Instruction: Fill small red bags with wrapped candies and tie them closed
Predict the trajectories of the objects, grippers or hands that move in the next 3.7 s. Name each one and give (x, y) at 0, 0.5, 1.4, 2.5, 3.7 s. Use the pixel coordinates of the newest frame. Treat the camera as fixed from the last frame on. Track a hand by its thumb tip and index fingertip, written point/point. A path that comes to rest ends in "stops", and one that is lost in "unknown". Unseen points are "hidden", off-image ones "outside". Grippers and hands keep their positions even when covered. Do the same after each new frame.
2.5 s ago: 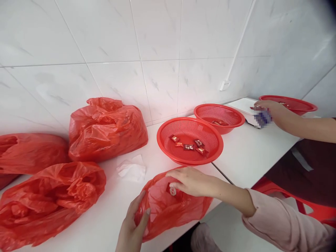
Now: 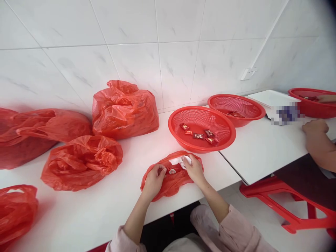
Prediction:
white tissue: (181, 161) (168, 164) (172, 156) (172, 150) (177, 148)
small red packet with round white label: (172, 171) (161, 166) (172, 166) (171, 164) (177, 170)
left hand: (166, 169)/(167, 172) (162, 162)/(160, 165) (172, 164)/(173, 161) (174, 162)/(172, 156) (183, 177)/(182, 163)
right hand: (184, 157)/(183, 159) (167, 169)/(166, 171) (177, 149)/(177, 155) (176, 147)/(173, 148) (179, 146)/(175, 149)

